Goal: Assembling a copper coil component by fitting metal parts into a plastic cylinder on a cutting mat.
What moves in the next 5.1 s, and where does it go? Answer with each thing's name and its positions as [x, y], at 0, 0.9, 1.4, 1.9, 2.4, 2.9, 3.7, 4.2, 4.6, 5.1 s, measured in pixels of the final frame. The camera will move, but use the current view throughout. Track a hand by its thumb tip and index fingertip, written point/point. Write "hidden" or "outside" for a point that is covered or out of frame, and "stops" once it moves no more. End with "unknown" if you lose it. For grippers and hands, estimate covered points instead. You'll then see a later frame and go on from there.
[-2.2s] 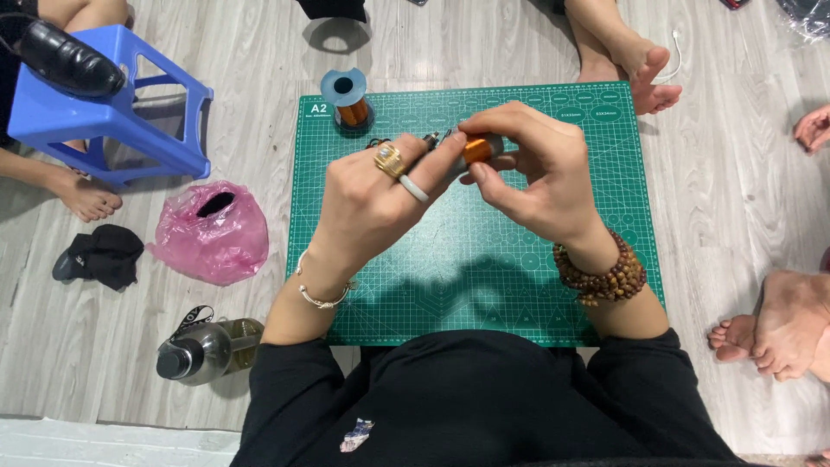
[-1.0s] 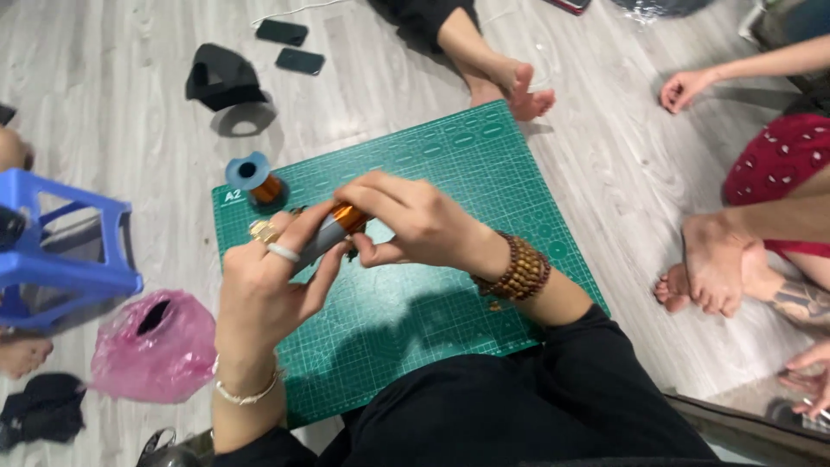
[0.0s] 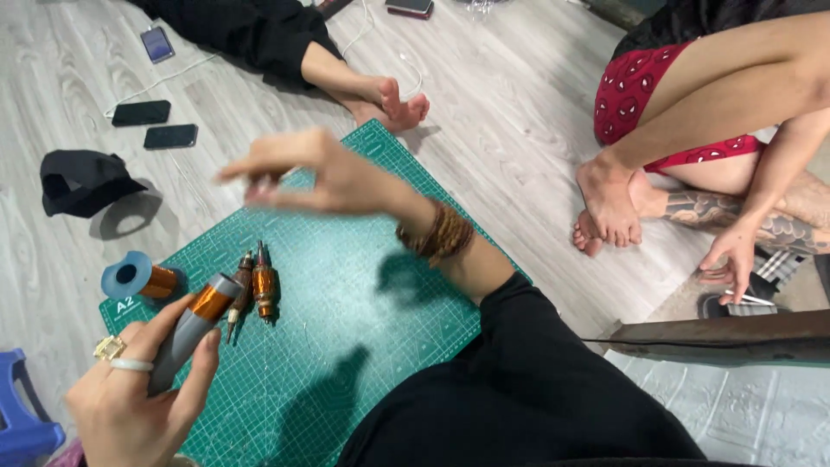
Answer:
grey plastic cylinder wound with copper wire: [192, 331] [212, 310] [201, 306] [157, 295] [220, 301] [239, 307] [254, 329] [223, 304] [227, 303] [229, 301]
left hand: [208, 345]/[181, 305] [229, 320]/[205, 282] [225, 311]/[193, 275] [168, 295]/[136, 265] [239, 298]/[223, 276] [252, 315]/[236, 294] [272, 326]/[238, 307] [241, 307]/[194, 288] [239, 301]/[197, 282] [233, 307]/[200, 281]
right hand: [252, 201]/[222, 179] [294, 199]/[271, 193] [231, 298]/[217, 296] [240, 291]/[217, 295] [240, 285]/[242, 293] [240, 284]/[238, 291] [256, 289]/[261, 288] [260, 278]/[202, 245] [246, 298]/[210, 270] [245, 300]/[213, 270]

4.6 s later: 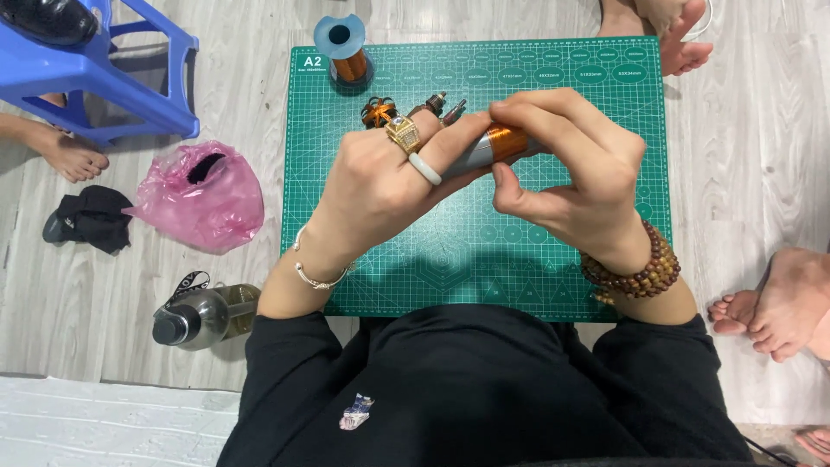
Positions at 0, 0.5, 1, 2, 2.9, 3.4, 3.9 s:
grey plastic cylinder wound with copper wire: [480, 152] [484, 152] [491, 140] [492, 138] [496, 132] [499, 139] [501, 139]
left hand: [483, 157]/[486, 110] [474, 158]/[488, 111] [462, 140]/[496, 106] [488, 146]/[497, 108] [470, 135]/[501, 109] [480, 139]/[504, 111] [473, 138]/[504, 115]
right hand: [492, 158]/[498, 105] [491, 160]/[500, 108] [497, 153]/[509, 98] [497, 155]/[511, 97] [500, 145]/[505, 84] [505, 147]/[518, 100] [509, 139]/[518, 101]

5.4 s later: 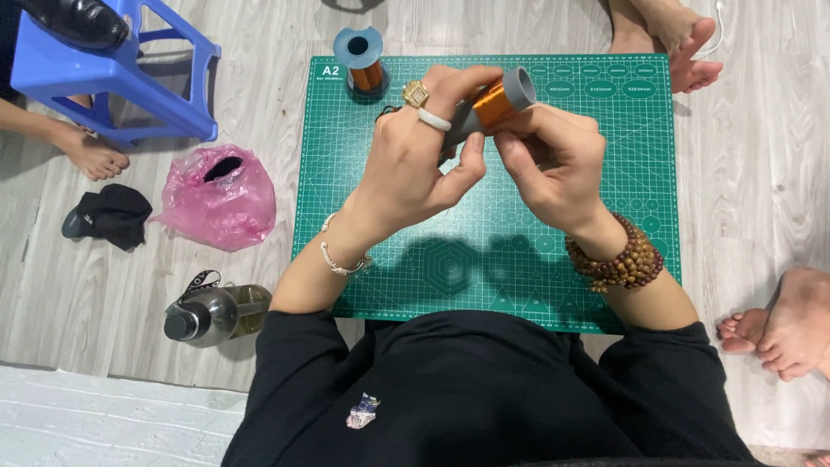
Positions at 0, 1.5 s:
grey plastic cylinder wound with copper wire: [479, 113] [445, 77]
left hand: [480, 137]/[491, 73] [459, 102]/[449, 40]
right hand: [501, 141]/[494, 136] [511, 157]/[504, 154]

